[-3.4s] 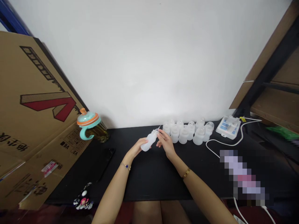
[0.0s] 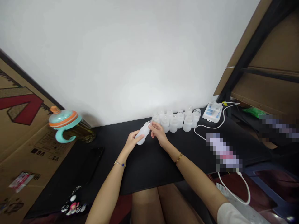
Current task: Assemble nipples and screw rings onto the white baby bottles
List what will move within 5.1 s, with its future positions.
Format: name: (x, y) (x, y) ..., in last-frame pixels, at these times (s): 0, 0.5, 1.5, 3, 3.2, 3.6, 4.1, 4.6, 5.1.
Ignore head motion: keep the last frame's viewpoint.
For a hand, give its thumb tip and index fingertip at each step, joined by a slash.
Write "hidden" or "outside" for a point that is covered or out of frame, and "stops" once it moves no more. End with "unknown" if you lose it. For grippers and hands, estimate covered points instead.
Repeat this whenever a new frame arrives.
right hand: (149, 126)/(149, 124) (148, 127)/(147, 124) (151, 124)/(150, 122) (151, 125)/(150, 122) (150, 124)/(149, 124) (150, 126)/(147, 122) (149, 127)/(147, 125) (149, 126)/(148, 126) (149, 126)/(145, 129)

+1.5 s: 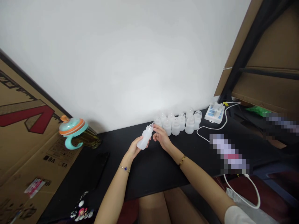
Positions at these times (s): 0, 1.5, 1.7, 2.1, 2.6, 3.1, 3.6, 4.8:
right hand: (154, 128)/(152, 126) (153, 129)/(152, 126) (153, 128)/(152, 128) (152, 130)/(149, 126) (151, 131)/(149, 129) (151, 130)/(150, 129) (151, 130)/(147, 133) (152, 131)/(150, 132)

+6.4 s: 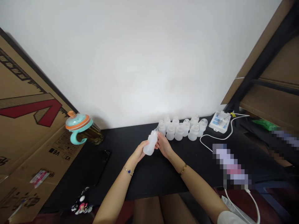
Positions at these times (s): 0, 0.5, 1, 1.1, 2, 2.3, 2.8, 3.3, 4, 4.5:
left hand: (150, 140)/(156, 144) (151, 141)/(156, 144) (150, 140)/(155, 145) (150, 140)/(155, 145) (155, 143)/(157, 145) (155, 143)/(157, 145) (152, 138)/(154, 139) (152, 139)/(155, 140) (151, 142)/(150, 138) (151, 141)/(145, 129)
right hand: (157, 132)/(153, 135) (156, 133)/(154, 135) (156, 133)/(152, 135) (156, 133)/(152, 135) (156, 133)/(153, 135) (156, 133)/(153, 134) (154, 134)/(153, 134) (154, 134)/(153, 134) (150, 141)/(149, 133) (153, 138)/(153, 130)

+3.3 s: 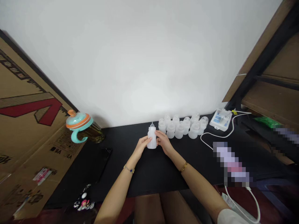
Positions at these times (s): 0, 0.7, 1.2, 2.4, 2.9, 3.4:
left hand: (152, 137)/(155, 138) (152, 140)/(151, 137) (152, 139)/(145, 128) (147, 136)/(140, 126) (148, 136)/(141, 126) (149, 136)/(143, 127)
right hand: (155, 132)/(153, 132) (151, 139)/(149, 132) (154, 136)/(153, 128) unknown

